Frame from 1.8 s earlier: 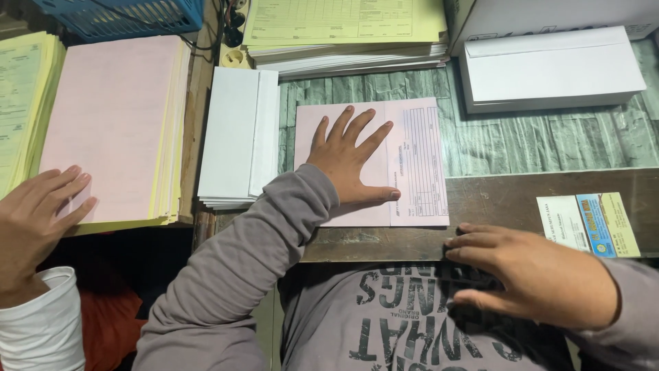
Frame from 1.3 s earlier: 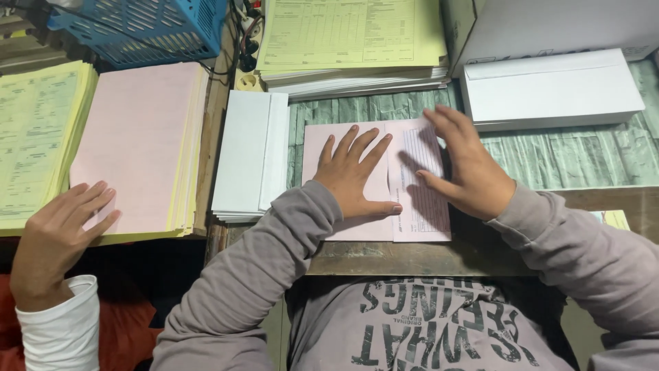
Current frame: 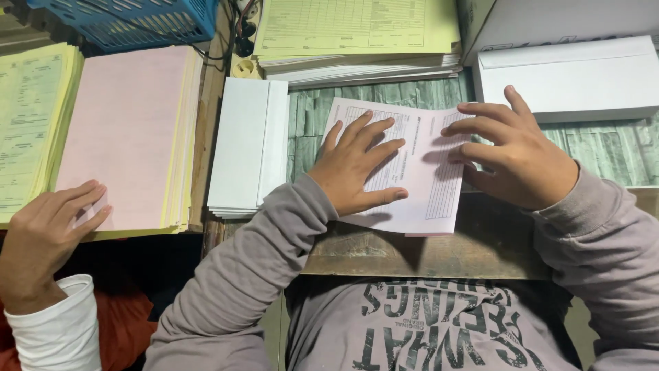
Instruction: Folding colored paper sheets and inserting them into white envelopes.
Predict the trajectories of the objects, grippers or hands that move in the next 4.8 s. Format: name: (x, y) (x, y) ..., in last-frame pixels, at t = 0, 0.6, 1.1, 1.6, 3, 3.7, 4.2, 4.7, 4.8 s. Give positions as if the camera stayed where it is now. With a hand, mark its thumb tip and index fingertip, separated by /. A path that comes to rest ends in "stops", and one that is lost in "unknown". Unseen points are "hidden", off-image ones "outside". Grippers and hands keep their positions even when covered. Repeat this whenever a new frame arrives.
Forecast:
left hand: (403, 194)/(402, 143) (393, 196)/(393, 149) (378, 181)/(382, 133) (387, 186)/(388, 133) (389, 194)/(384, 135) (391, 201)/(384, 133) (392, 201)/(382, 134) (385, 242)/(390, 132) (390, 242)/(387, 137)
right hand: (464, 172)/(459, 157) (428, 162)/(433, 136) (426, 176)/(410, 149) (403, 185)/(395, 151) (421, 205)/(413, 140) (417, 210)/(413, 139) (440, 198)/(420, 158) (453, 191)/(433, 148) (430, 165)/(433, 115)

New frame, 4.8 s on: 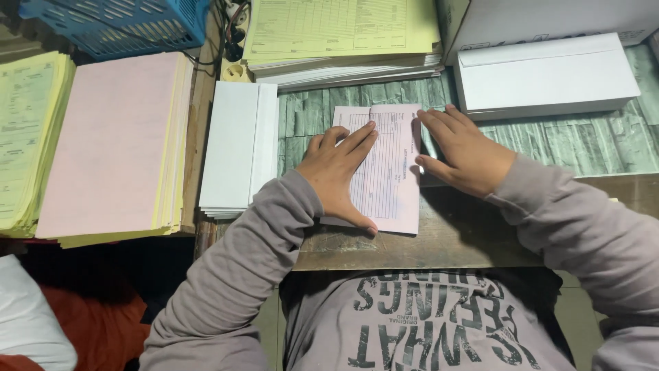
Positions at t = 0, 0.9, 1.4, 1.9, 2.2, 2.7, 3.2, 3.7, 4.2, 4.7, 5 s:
pink printed paper sheet: (375, 168) (410, 116) (373, 158) (373, 160) (383, 161) (386, 157) (383, 160) stops
left hand: (379, 236)/(373, 135) (385, 187)/(367, 108) (356, 131)/(338, 111) (338, 147)/(322, 121) (362, 134)/(360, 127) (381, 163)/(379, 134) (389, 188)/(386, 134) (388, 189)/(385, 133) (386, 191)/(387, 135) (388, 190)/(385, 133) (389, 190)/(378, 144)
right hand: (416, 161)/(417, 113) (436, 138)/(452, 81) (421, 170)/(413, 171) (403, 177)/(401, 147) (403, 177)/(403, 142) (402, 177)/(404, 141) (410, 196)/(402, 126) (409, 197)/(402, 139) (411, 196)/(402, 135) (409, 195)/(400, 138) (405, 125)/(389, 116)

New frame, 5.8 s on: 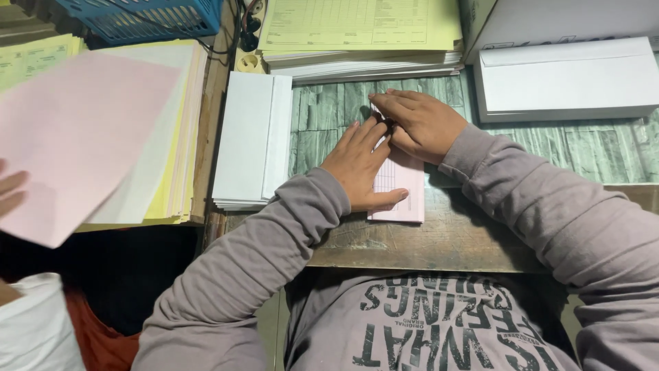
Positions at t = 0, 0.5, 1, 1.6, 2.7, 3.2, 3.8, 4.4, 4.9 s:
pink printed paper sheet: (397, 160) (396, 160) (403, 159) (411, 154) (401, 185) (401, 185) (407, 153) hidden hidden
white envelope: (569, 74) (569, 74) (569, 74) (568, 77) (418, 121) (412, 106) (464, 91) (393, 139) (402, 131)
left hand: (404, 194)/(390, 144) (385, 299)/(385, 196) (422, 175)/(405, 157) (429, 167)/(412, 151) (415, 155)/(420, 146) (381, 104)/(376, 82) (395, 118)/(413, 119) (415, 150)/(348, 76) (407, 153)/(363, 64)
right hand: (395, 127)/(371, 96) (399, 130)/(372, 97) (396, 117)/(388, 103) (548, 111)/(540, 96) (430, 158)/(457, 71) (442, 121)/(432, 84) (448, 107)/(444, 87) (411, 136)/(411, 120) (409, 136)/(413, 123)

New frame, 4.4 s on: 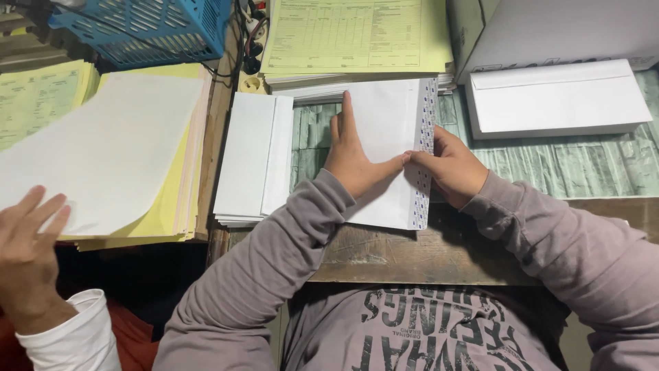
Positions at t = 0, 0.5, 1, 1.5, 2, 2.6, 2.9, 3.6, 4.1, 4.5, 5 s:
pink printed paper sheet: hidden hidden (409, 167) (408, 162) (417, 202) (461, 125) (429, 129) (424, 125) (423, 130) (425, 134) (434, 132)
white envelope: (388, 155) (397, 147) (378, 128) (355, 109) (356, 104) (360, 112) (361, 115) (363, 118) (367, 121) (371, 122) (391, 127)
left hand: (410, 164)/(345, 95) (402, 167)/(359, 84) (364, 134)/(330, 66) (356, 118)/(316, 65) (356, 115)/(312, 62) (363, 124)/(315, 68) (369, 125)/(313, 74) (378, 132)/(317, 75) (384, 139)/(319, 72) (386, 140)/(322, 73) (383, 130)/(343, 83)
right hand: (406, 151)/(406, 135) (404, 151)/(408, 138) (417, 152)/(412, 145) (409, 182)/(383, 161) (416, 197)/(417, 184) (484, 128)/(410, 100) (440, 126)/(431, 115) (426, 139)/(428, 92) (424, 140)/(425, 99) (422, 144)/(425, 101) (419, 143)/(424, 97)

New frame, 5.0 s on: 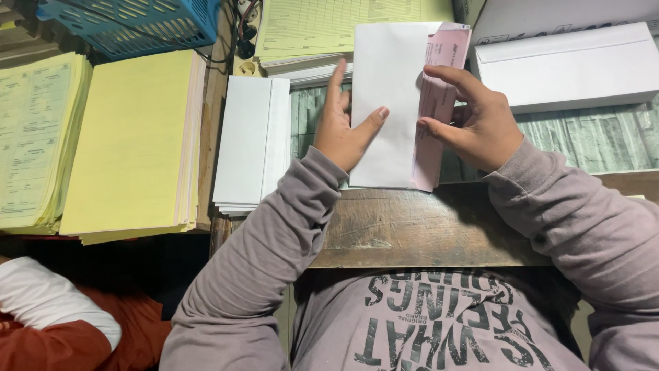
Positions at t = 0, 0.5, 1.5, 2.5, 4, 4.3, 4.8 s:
white envelope: (392, 105) (391, 110) (389, 114) (248, 143) (254, 145) (257, 146) (257, 152)
yellow printed paper sheet: (345, 18) (345, 18) (345, 18) (345, 18) outside (348, 0) (349, 3)
left hand: (384, 111)/(341, 62) (382, 110)/(371, 79) (385, 114)/(366, 88) (289, 156)/(247, 115) (305, 135)/(269, 92) (301, 124)/(262, 71) (294, 128)/(259, 88)
right hand: (422, 122)/(427, 73) (429, 116)/(443, 79) (473, 64)/(443, 124) (422, 100)/(398, 90) (414, 31)/(405, 27) (416, 38)/(404, 32) (422, 37)/(406, 31)

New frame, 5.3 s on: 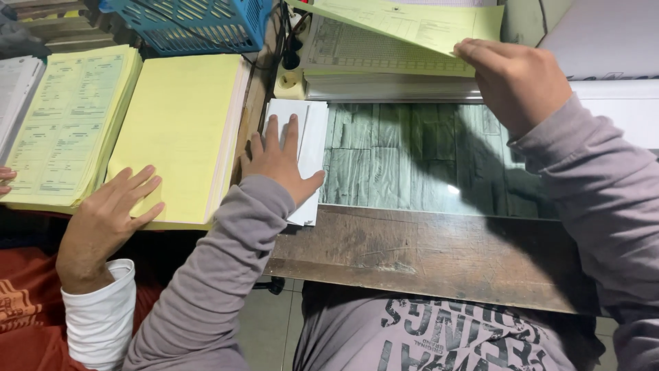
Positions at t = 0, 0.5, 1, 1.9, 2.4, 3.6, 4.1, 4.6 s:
yellow printed paper sheet: (404, 26) (405, 51) (405, 26) (334, 97) (413, 158) (440, 150) (440, 151) (438, 159)
left hand: (325, 172)/(293, 118) (429, 197)/(428, 129) (448, 206)/(447, 155) (377, 195)/(369, 182) (404, 229)/(439, 166) (423, 206)/(407, 140) (416, 208)/(439, 171) (405, 223)/(410, 206)
right hand: (471, 61)/(456, 53) (470, 94)/(458, 85) (463, 61)/(462, 56) (497, 160)/(470, 149) (565, 110)/(511, 118) (533, 173)/(549, 98) (558, 138)/(547, 99) (524, 186)/(504, 156)

